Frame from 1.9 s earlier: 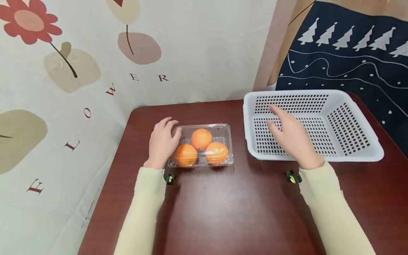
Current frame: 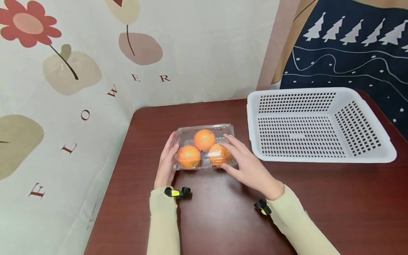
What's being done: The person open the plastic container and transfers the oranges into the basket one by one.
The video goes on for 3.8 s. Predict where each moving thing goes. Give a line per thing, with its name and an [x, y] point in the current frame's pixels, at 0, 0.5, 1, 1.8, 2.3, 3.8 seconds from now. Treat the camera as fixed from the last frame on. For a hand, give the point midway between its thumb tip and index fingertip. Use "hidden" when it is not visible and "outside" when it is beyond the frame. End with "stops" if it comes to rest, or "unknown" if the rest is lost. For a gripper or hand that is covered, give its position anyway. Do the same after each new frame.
left hand: [170, 139] [169, 140] [162, 142] [167, 143] [172, 145] unknown

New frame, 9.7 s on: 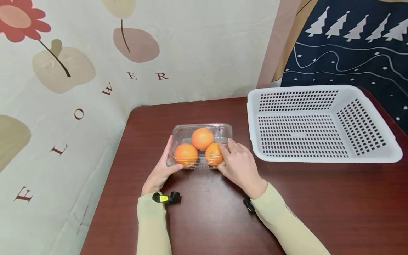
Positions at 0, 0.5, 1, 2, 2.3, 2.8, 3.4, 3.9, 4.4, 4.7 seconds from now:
left hand: [172, 151] [172, 150] [171, 151] [170, 149] [170, 149] [169, 148] [166, 145] [167, 145] [166, 139] [167, 139]
right hand: [218, 152] [217, 152] [219, 151] [217, 148] [218, 148] [218, 144] [222, 143] [225, 140] stops

